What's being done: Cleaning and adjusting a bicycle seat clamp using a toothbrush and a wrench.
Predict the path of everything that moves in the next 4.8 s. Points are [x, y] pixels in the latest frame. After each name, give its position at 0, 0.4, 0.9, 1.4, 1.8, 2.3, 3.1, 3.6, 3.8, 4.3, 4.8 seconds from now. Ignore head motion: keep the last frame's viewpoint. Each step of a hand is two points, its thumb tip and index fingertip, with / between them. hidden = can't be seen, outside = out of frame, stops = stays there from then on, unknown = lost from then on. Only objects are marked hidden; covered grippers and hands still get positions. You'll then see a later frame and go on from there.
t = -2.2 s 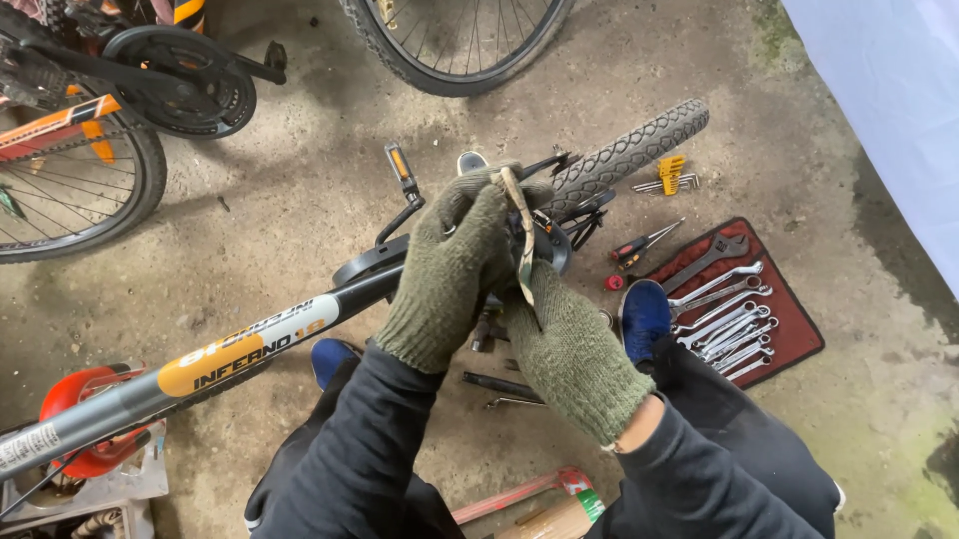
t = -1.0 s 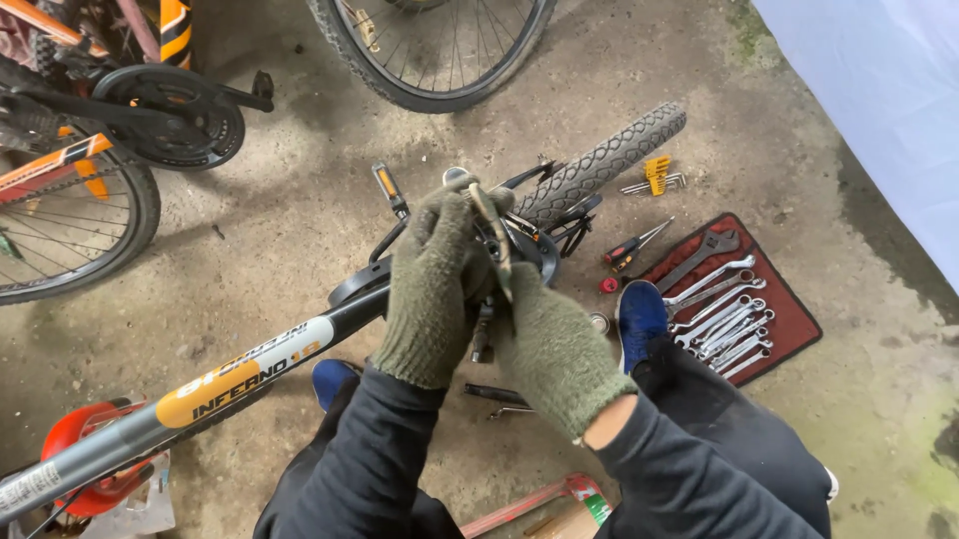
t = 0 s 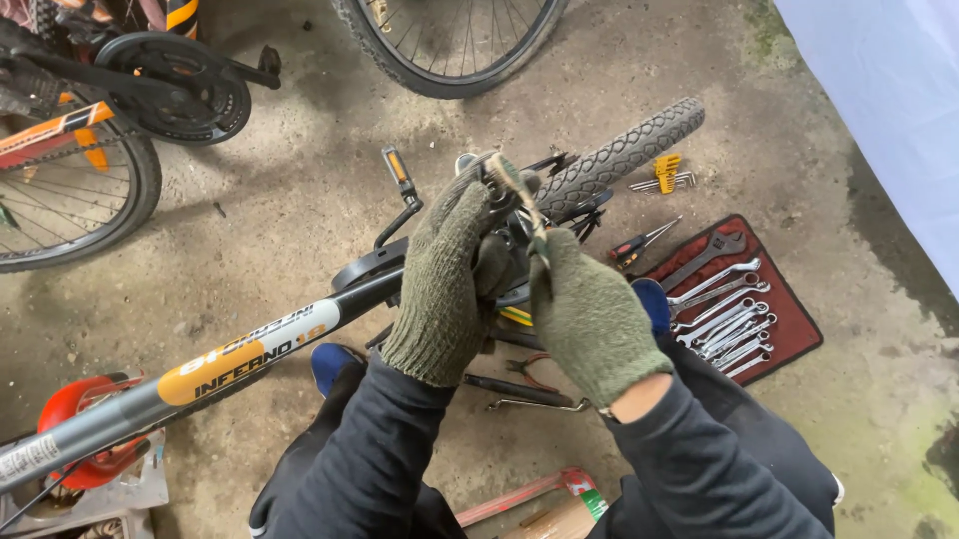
toothbrush: [532, 214] [533, 221] [521, 240] [523, 233] [520, 257] [538, 228] [517, 245] [541, 218] [525, 239] [525, 229] [525, 229]
black seat clamp ring: [491, 183] [496, 196] [473, 192] [472, 191] [477, 187] [483, 182] [476, 195] [498, 201] [478, 194] stops
left hand: [476, 187]/[523, 167] [488, 190]/[503, 172] [458, 199]/[478, 176] [486, 193]/[492, 173] [434, 182]/[456, 163] [475, 204]/[497, 187] [478, 205]/[483, 181] [483, 217]/[516, 192] [500, 224]/[504, 200] [484, 201]/[497, 188] [494, 195]/[510, 190]
right hand: [543, 269]/[546, 254] [548, 281]/[554, 266] [557, 309]/[555, 276] [542, 305]/[551, 276] [551, 319]/[559, 285] [544, 290]/[549, 268] [545, 301]/[550, 284] [551, 285]/[552, 265] [544, 308]/[544, 281] [536, 310]/[542, 287] [537, 294]/[542, 271]

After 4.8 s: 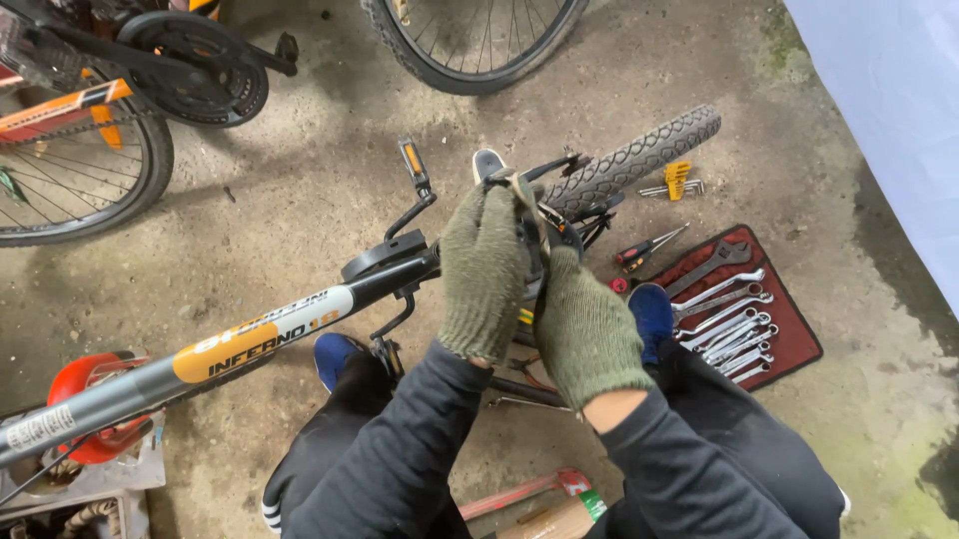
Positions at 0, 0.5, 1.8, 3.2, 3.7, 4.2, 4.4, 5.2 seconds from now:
toothbrush: [538, 225] [517, 258] [606, 254] [506, 357] [494, 341] hidden hidden hidden
black seat clamp ring: [498, 184] hidden [475, 169] [478, 176] [484, 188] [485, 190] [485, 193] [473, 204]
left hand: [512, 187]/[527, 183] [467, 148]/[475, 151] [481, 175]/[498, 151] [474, 167]/[479, 170] [449, 184]/[475, 174] [465, 178]/[476, 166] [469, 178]/[478, 166] [452, 182]/[473, 169]
right hand: [547, 289]/[552, 268] [538, 330]/[538, 318] [616, 293]/[603, 254] [514, 358]/[502, 333] [529, 355]/[532, 345] [551, 267]/[550, 239] [531, 251]/[522, 221] [526, 252]/[523, 217]

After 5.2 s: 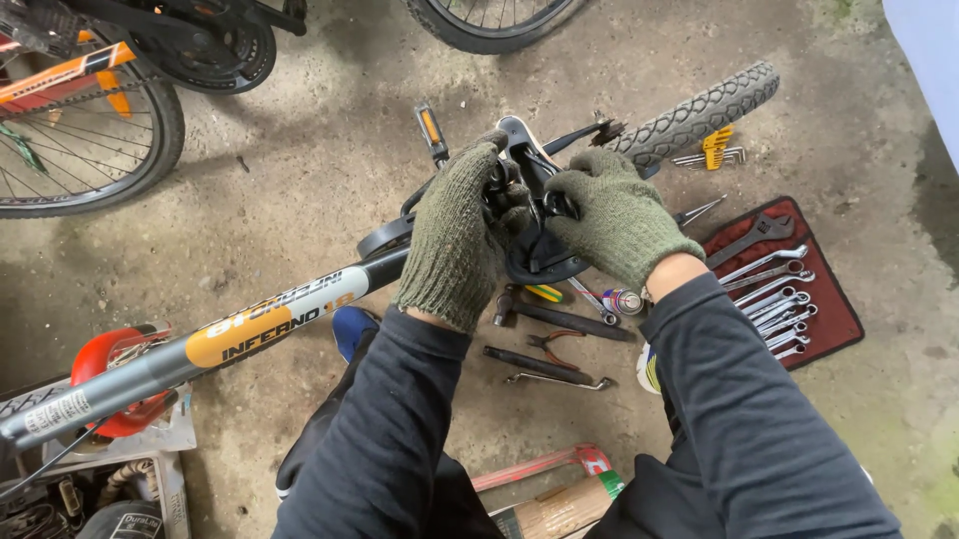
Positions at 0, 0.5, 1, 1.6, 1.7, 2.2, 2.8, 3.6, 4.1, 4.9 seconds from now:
black seat clamp ring: [499, 177] [505, 175] [529, 183] hidden hidden hidden hidden hidden hidden hidden
round metal seat clamp bracket: [556, 202] [551, 212] [552, 193] [546, 216] [547, 216] hidden hidden [575, 216] [586, 179] [572, 178]
left hand: [476, 153]/[500, 137] [470, 157]/[508, 143] [519, 172]/[535, 162] [525, 170]/[533, 161] [522, 168]/[530, 160] [523, 166]/[531, 162] [516, 161]/[526, 156] [510, 158]/[518, 153] [502, 153]/[510, 144] [509, 153]/[519, 142]
right hand: [556, 228]/[553, 189] [546, 230]/[562, 219] [548, 211]/[557, 194] [554, 228]/[564, 211] [557, 232]/[565, 217] [552, 231]/[552, 219] [570, 232]/[561, 224] [559, 239]/[567, 221] [582, 186]/[576, 181] [558, 187]/[564, 185]

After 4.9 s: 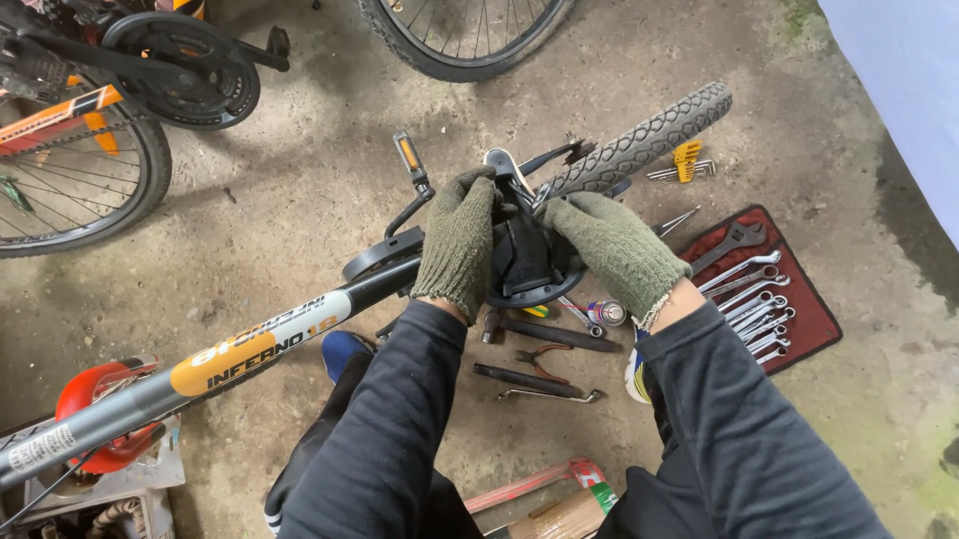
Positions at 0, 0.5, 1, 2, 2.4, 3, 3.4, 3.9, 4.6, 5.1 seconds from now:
black seat clamp ring: hidden [499, 185] [497, 181] [493, 172] [500, 163] [512, 166] [519, 177] [509, 174] [500, 175] [498, 177]
round metal seat clamp bracket: [541, 202] [529, 199] [538, 195] [534, 168] [533, 167] [529, 194] [536, 205] [531, 194] [536, 190] [567, 179]
left hand: [483, 181]/[493, 169] [481, 169]/[492, 157] [471, 171]/[478, 154] [480, 168]/[480, 157] [494, 158]/[493, 149] [501, 163]/[503, 157] [514, 171]/[512, 157] [505, 171]/[505, 163] [490, 170]/[490, 153] [490, 169]/[485, 150]
right hand: [531, 210]/[538, 208] [532, 215]/[534, 211] [533, 211]/[534, 192] [558, 183]/[532, 179] [550, 178]/[522, 175] [535, 254]/[524, 203] [540, 252]/[525, 198] [509, 213]/[528, 173] [536, 214]/[540, 165] [550, 195]/[555, 167]

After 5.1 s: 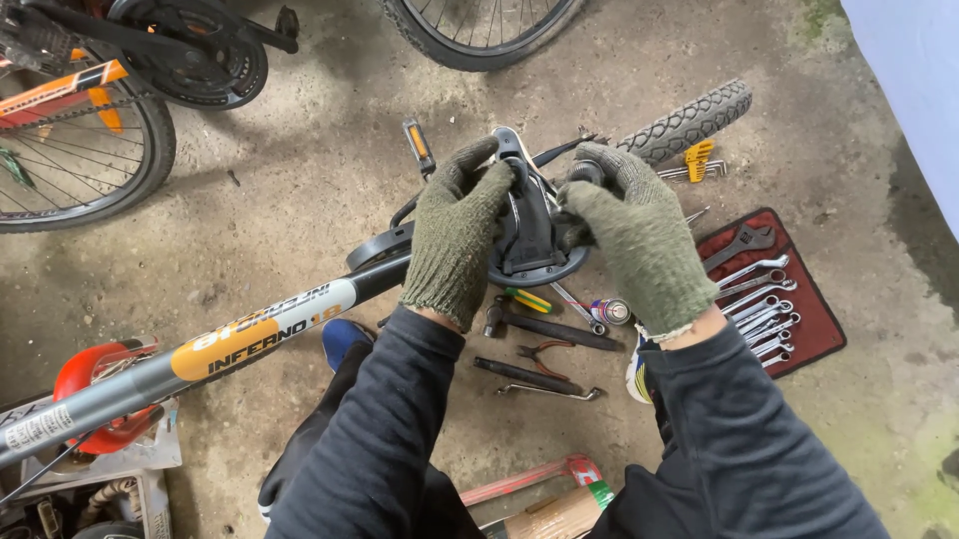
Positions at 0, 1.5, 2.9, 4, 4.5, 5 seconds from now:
black seat clamp ring: [511, 171] [497, 214] hidden hidden hidden [498, 206]
round metal seat clamp bracket: [583, 175] [538, 209] [537, 221] [540, 231] [539, 234] [556, 224]
left hand: [504, 162]/[498, 142] [493, 218]/[497, 200] [490, 216]/[500, 208] [513, 228]/[517, 209] [508, 211]/[516, 192] [486, 166]/[499, 136]
right hand: [565, 191]/[571, 162] [537, 213]/[546, 219] [516, 225]/[528, 204] [516, 231]/[528, 214] [516, 237]/[524, 219] [529, 227]/[537, 202]

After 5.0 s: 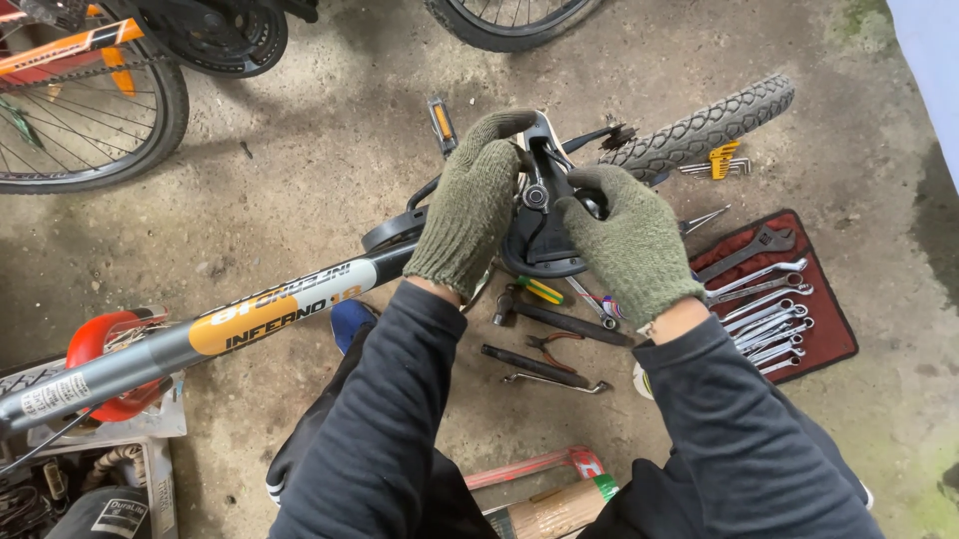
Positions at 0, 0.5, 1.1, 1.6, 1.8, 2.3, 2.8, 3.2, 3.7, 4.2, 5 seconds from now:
black seat clamp ring: [530, 183] [554, 155] [564, 175] [556, 172] [553, 173] [553, 178] [540, 192] hidden hidden hidden hidden
round metal seat clamp bracket: [587, 205] [589, 214] [593, 188] [583, 178] [583, 181] [583, 184] [585, 187] stops
left hand: [522, 139]/[537, 108] [578, 164]/[561, 115] [573, 185]/[572, 146] [588, 184]/[570, 147] [582, 187]/[572, 148] [570, 185]/[566, 148] [535, 198]/[542, 169] [550, 201]/[549, 195] [548, 198]/[549, 180] [549, 203]/[548, 189] [553, 192]/[543, 178]
right hand: [560, 207]/[569, 181] [553, 214]/[563, 186] [598, 185]/[601, 158] [585, 198]/[591, 167] [586, 201]/[591, 174] [579, 204]/[583, 182] [580, 202]/[589, 187] [587, 196]/[600, 182] [590, 199]/[600, 182] [587, 197]/[589, 186] [570, 199]/[585, 190]

